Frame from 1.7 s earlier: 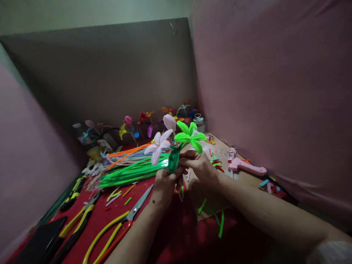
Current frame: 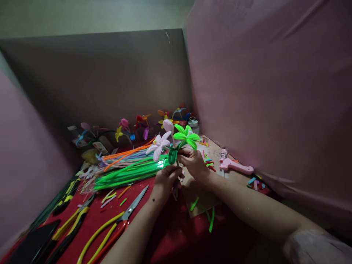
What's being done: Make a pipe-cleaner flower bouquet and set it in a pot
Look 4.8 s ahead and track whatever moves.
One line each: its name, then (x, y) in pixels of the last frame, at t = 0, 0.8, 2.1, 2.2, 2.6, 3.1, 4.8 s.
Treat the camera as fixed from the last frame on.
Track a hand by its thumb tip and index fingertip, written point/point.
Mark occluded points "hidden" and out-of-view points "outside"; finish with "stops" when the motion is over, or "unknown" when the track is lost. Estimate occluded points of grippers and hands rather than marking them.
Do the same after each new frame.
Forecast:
green and pink pipe-cleaner flower bouquet: (173, 144) (174, 147) (177, 146) (175, 146) (159, 152) (173, 148) (197, 100)
left hand: (183, 170)/(183, 176) (183, 177)/(184, 182) (180, 173)/(180, 176) (180, 173)/(180, 176) (178, 174)/(180, 177) (180, 176)/(183, 179) (178, 174)/(181, 176)
right hand: (176, 156)/(177, 160) (176, 155)/(181, 162) (173, 159)/(176, 162) (173, 159)/(175, 161) (171, 161)/(173, 161) (173, 157)/(178, 159) (194, 111)/(195, 112)

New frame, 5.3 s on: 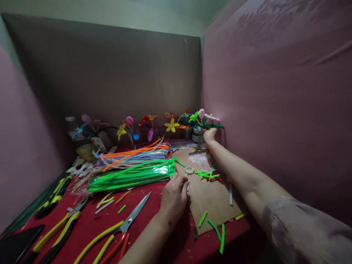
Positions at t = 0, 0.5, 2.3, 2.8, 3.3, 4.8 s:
left hand: (187, 182)/(189, 186) (187, 182)/(190, 186) (187, 183)/(190, 186) (187, 182)/(190, 186) (188, 182)/(191, 186) (196, 128)/(194, 121)

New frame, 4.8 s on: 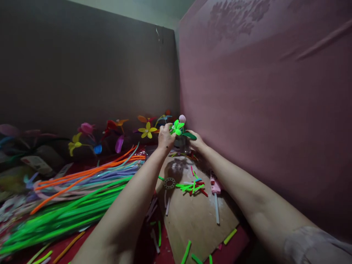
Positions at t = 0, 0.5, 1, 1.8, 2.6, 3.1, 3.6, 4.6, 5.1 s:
pink hot glue gun: (215, 184) (215, 184) (215, 184) (215, 184) (220, 183) (241, 178) (229, 182) (226, 188) (221, 181)
left hand: (176, 134)/(173, 125) (177, 138)/(175, 123) (179, 137)/(174, 122) (174, 139)/(170, 125) (176, 139)/(173, 127) (179, 136)/(175, 128) (181, 137)/(179, 127) stops

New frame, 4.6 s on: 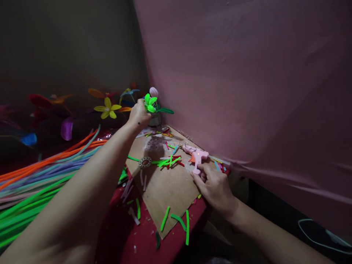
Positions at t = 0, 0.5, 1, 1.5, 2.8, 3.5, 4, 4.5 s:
green and pink pipe-cleaner flower bouquet: (153, 103) (153, 103) (154, 103) (156, 103) (160, 103) stops
pink hot glue gun: (198, 157) (193, 151) (192, 157) (192, 157) (194, 153) (194, 151) (194, 156) (190, 146)
left hand: (153, 114)/(147, 102) (153, 115)/(147, 102) (156, 113)/(151, 103) (156, 113)/(153, 102) (160, 113)/(156, 101) (162, 111)/(156, 100) (162, 108)/(156, 97) (160, 109)/(155, 97)
right hand: (195, 171)/(195, 167) (194, 157)/(196, 159) (177, 137)/(172, 138) (165, 143)/(163, 146) (198, 181)/(192, 163) (202, 176)/(192, 167) (202, 183)/(194, 171) (186, 165)/(182, 157)

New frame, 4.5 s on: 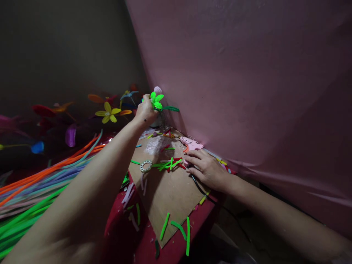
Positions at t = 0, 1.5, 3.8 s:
green and pink pipe-cleaner flower bouquet: (158, 101) (153, 103) (150, 101)
pink hot glue gun: (193, 147) (195, 149) (200, 168)
left hand: (159, 110)/(153, 97) (157, 110)/(151, 100) (143, 108)/(144, 97)
right hand: (187, 168)/(183, 159) (189, 166)/(190, 167) (153, 123)/(161, 118)

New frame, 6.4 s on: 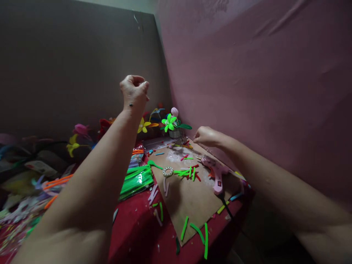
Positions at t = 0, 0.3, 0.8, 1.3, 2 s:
bunch of green pipe-cleaner scraps: (187, 173) (187, 173) (182, 174) (184, 218) (179, 231)
right hand: (194, 142)/(195, 143) (206, 162)/(200, 163) (194, 181)/(188, 178) (202, 214)/(190, 217) (186, 233)/(172, 225)

